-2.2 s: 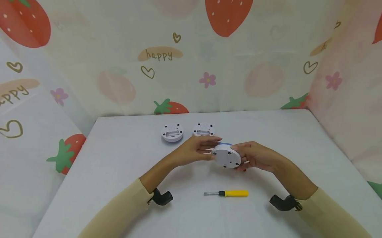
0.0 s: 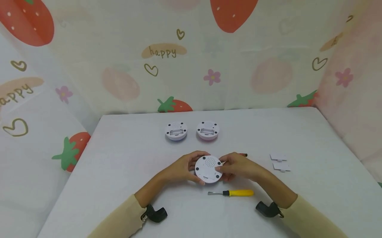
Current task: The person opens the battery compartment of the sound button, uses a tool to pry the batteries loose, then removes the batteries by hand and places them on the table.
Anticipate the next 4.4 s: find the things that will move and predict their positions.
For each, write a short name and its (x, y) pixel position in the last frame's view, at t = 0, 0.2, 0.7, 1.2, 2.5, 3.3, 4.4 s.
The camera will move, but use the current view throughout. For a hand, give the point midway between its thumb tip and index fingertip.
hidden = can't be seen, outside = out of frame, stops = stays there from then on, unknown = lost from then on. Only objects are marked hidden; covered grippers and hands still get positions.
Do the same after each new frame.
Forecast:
right hand: (211, 165) (211, 164) (210, 161) (207, 161) (207, 174) (208, 172) (207, 169)

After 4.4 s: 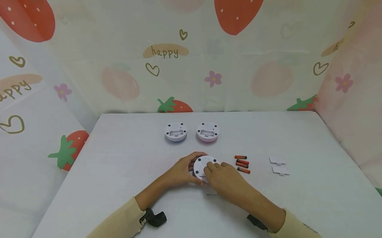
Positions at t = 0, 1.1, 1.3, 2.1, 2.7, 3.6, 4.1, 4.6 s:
white battery cover: (204, 174) (218, 165) (228, 162) (266, 172) (280, 183) (283, 182) stops
right hand: (207, 171) (221, 165) (230, 165) (263, 175) (277, 180) (261, 183) (233, 189) (225, 191)

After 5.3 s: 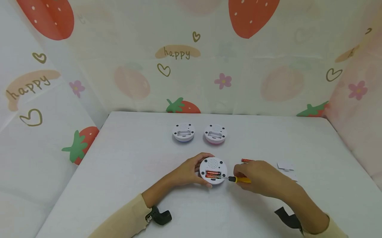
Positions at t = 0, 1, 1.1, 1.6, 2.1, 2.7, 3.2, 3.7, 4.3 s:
yellow-handled screwdriver: (237, 179) (241, 162) (241, 161) (240, 164) stops
right hand: (232, 179) (237, 163) (237, 161) (235, 164) stops

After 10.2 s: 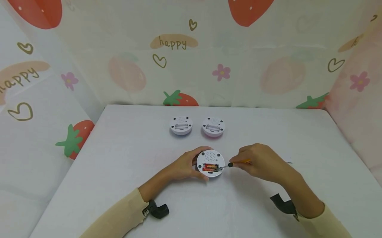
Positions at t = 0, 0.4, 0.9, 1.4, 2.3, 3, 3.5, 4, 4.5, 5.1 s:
yellow-handled screwdriver: (235, 164) (234, 166) (231, 167) (225, 167) (229, 166) (235, 167) (228, 167) (221, 168) (229, 166) (235, 168)

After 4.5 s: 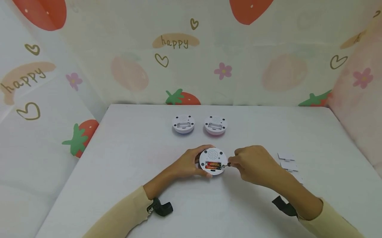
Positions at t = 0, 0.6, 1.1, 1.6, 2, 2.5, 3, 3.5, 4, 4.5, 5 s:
yellow-handled screwdriver: (231, 164) (237, 166) (239, 166) (240, 163) stops

